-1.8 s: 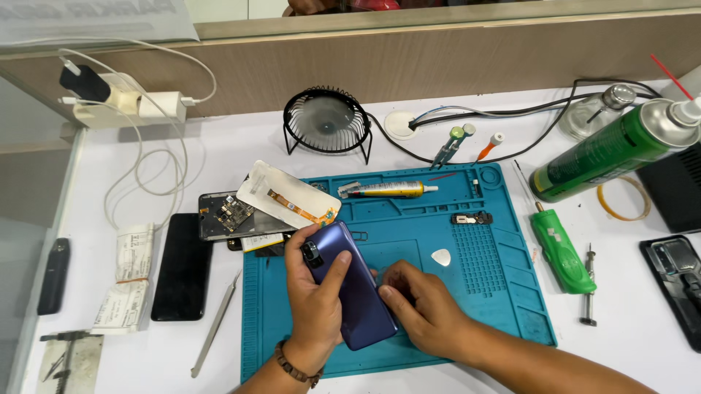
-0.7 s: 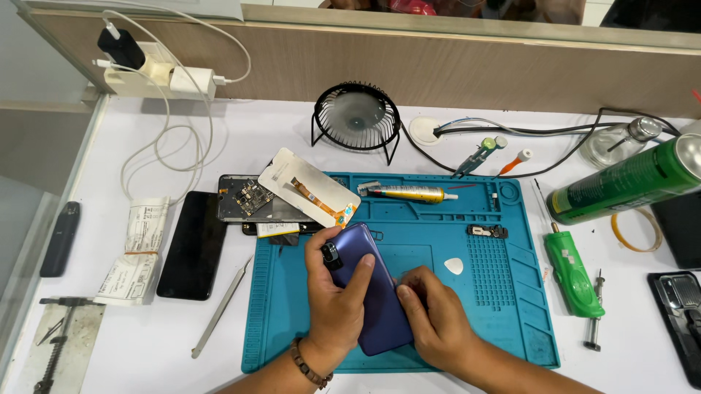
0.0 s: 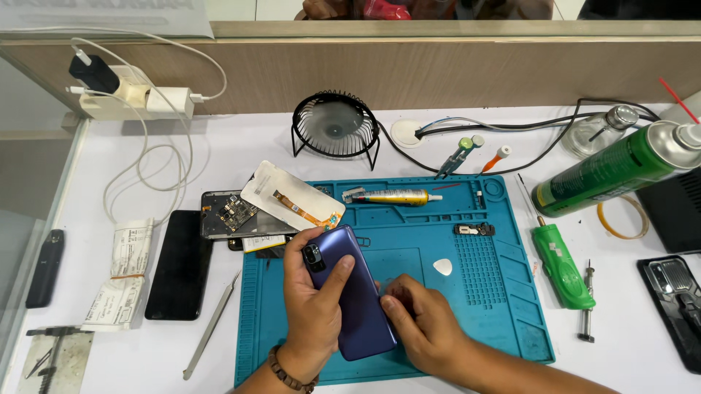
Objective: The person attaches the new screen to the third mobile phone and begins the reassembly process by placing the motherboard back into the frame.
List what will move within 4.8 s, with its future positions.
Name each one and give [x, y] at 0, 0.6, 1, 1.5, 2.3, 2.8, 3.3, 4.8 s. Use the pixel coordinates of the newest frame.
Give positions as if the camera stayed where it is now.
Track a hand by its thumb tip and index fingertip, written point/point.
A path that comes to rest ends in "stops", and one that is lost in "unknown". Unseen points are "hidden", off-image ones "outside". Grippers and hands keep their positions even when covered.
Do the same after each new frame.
blue-purple smartphone: [352, 293] [350, 293] [355, 299] [357, 298] [365, 304] [371, 309] [373, 310] [366, 312]
left hand: [349, 260]/[322, 235] [347, 258]/[320, 236] [352, 269]/[326, 246] [354, 269]/[327, 244] [366, 277]/[340, 250] [372, 280]/[346, 253] [375, 282]/[348, 255] [358, 281]/[336, 250]
right hand: [386, 298]/[391, 310] [387, 302]/[389, 312] [391, 301]/[391, 310] [392, 294]/[392, 306] [395, 287]/[395, 298] [396, 283]/[395, 295] [396, 281]/[396, 293] [389, 283]/[391, 286]

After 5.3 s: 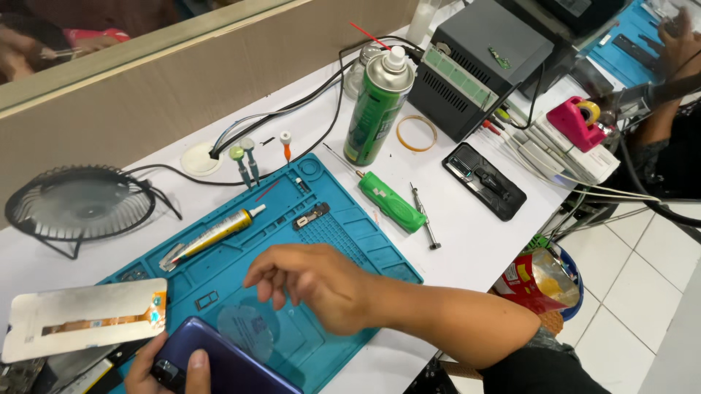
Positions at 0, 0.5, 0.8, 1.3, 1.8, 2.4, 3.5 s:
blue-purple smartphone: [225, 364] [225, 361] [240, 378] [250, 371] [262, 374] outside outside
clear plastic pry card: [246, 326] [245, 322] [245, 319] [255, 320] [260, 313] outside outside
right hand: [293, 289]/[247, 288] [241, 346]/[254, 335] [240, 342]/[262, 341] [250, 333]/[277, 335] [260, 337]/[282, 332] outside outside

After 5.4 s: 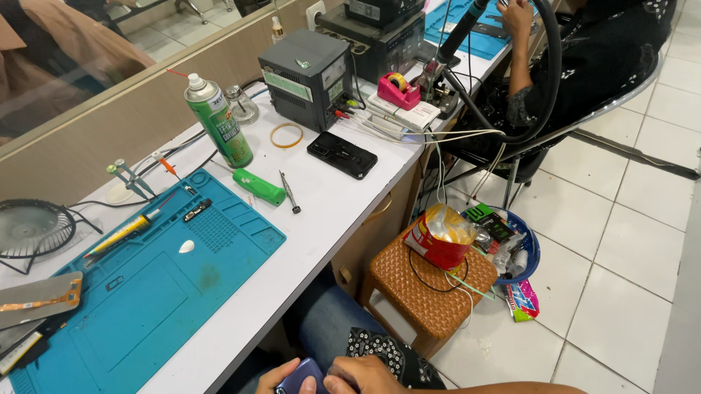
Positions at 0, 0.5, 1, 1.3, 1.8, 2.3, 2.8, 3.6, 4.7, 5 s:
blue-purple smartphone: [300, 380] [292, 373] [225, 326] [163, 305] [162, 312] [121, 321] [96, 322] [92, 323] [95, 323] [99, 322]
right hand: [327, 379]/[346, 387] [314, 375]/[329, 382] [232, 285]/[245, 302] [184, 261]/[189, 285] [177, 288]/[191, 299] [169, 324]/[177, 327] [165, 319]/[171, 313] [159, 325]/[168, 327] stops

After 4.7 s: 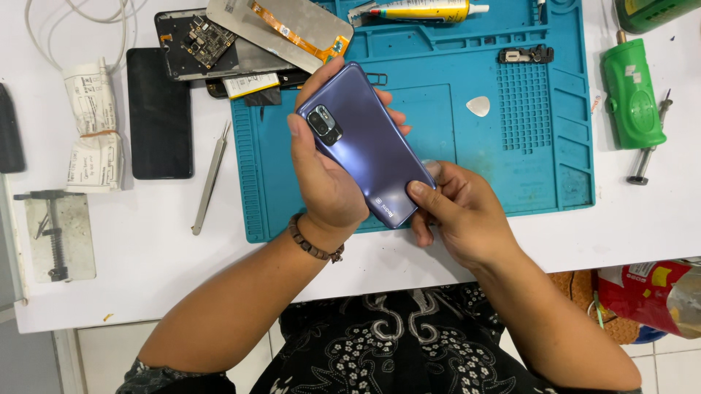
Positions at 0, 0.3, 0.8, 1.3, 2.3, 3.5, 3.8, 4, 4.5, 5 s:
blue-purple smartphone: [367, 146] [370, 146] [418, 120] [409, 120] [395, 116] [398, 116] [390, 119] [390, 119] [391, 124] [397, 121]
clear plastic pry card: [432, 172] [432, 172] [478, 150] hidden hidden [494, 142] stops
left hand: [293, 117]/[343, 65] [296, 105]/[341, 62] [424, 168]/[347, 42] [418, 176]/[348, 48] [419, 176]/[327, 49] [419, 179]/[339, 51] [417, 176]/[342, 57] [419, 173]/[343, 55] [405, 172]/[355, 61] [405, 176]/[358, 62]
right hand: [410, 186]/[412, 193] [413, 186]/[419, 197] [458, 158]/[461, 171] [472, 153]/[457, 183] [452, 170]/[463, 156] [425, 196]/[431, 155] [420, 193]/[427, 165] [419, 193]/[426, 167] [423, 196]/[431, 173] [412, 199]/[425, 150]

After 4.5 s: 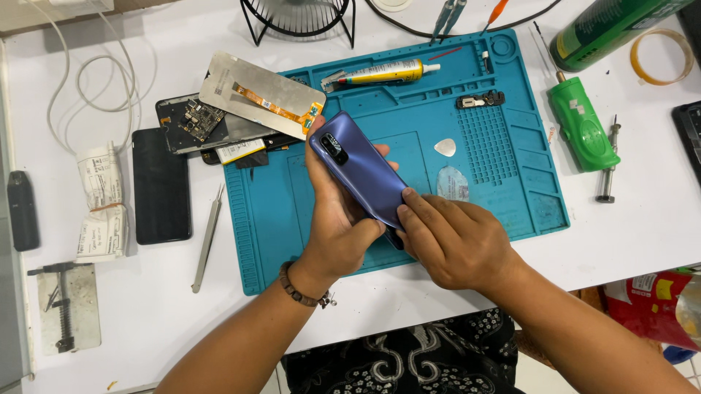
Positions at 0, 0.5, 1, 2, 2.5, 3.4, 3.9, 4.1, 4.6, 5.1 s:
blue-purple smartphone: [363, 172] [366, 169] [366, 172] [374, 183] [397, 187] [393, 213] stops
left hand: [379, 213]/[325, 122] [379, 217]/[327, 124] [377, 215]/[334, 125] [372, 210]/[330, 128] [392, 228]/[372, 147] [360, 202]/[385, 191] [370, 213]/[395, 202] [371, 214]/[396, 202] [364, 211]/[394, 194] [365, 211]/[401, 198]
right hand: [399, 233]/[404, 211] [388, 237]/[394, 192] [391, 228]/[396, 202] [396, 235]/[404, 183] [402, 206]/[423, 152] [391, 217]/[410, 206] [406, 213]/[413, 214] [407, 215]/[414, 216] [410, 223]/[413, 222] [414, 228]/[415, 224]

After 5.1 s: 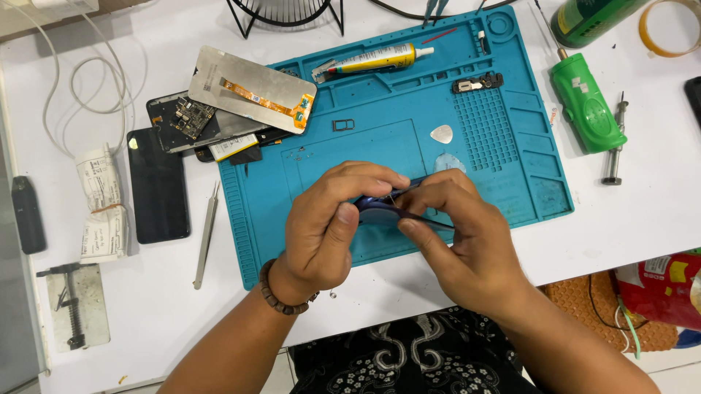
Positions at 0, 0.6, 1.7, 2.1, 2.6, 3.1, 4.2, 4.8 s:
blue-purple smartphone: [386, 208] [384, 209] [383, 209] [385, 211] [383, 209] [384, 206] [354, 211] [380, 225]
left hand: [348, 207]/[386, 191] [353, 211]/[392, 197] [352, 206]/[392, 194] [350, 204]/[392, 194] [346, 206]/[389, 190] [355, 204]/[393, 183] [329, 195]/[336, 171] [421, 266]/[362, 206]
right hand: [405, 220]/[406, 216] [390, 221]/[399, 219] [395, 228]/[402, 231] [398, 230]/[404, 230] [386, 223]/[384, 216] [388, 225]/[386, 213] [369, 172]/[382, 197] [381, 165]/[383, 195]

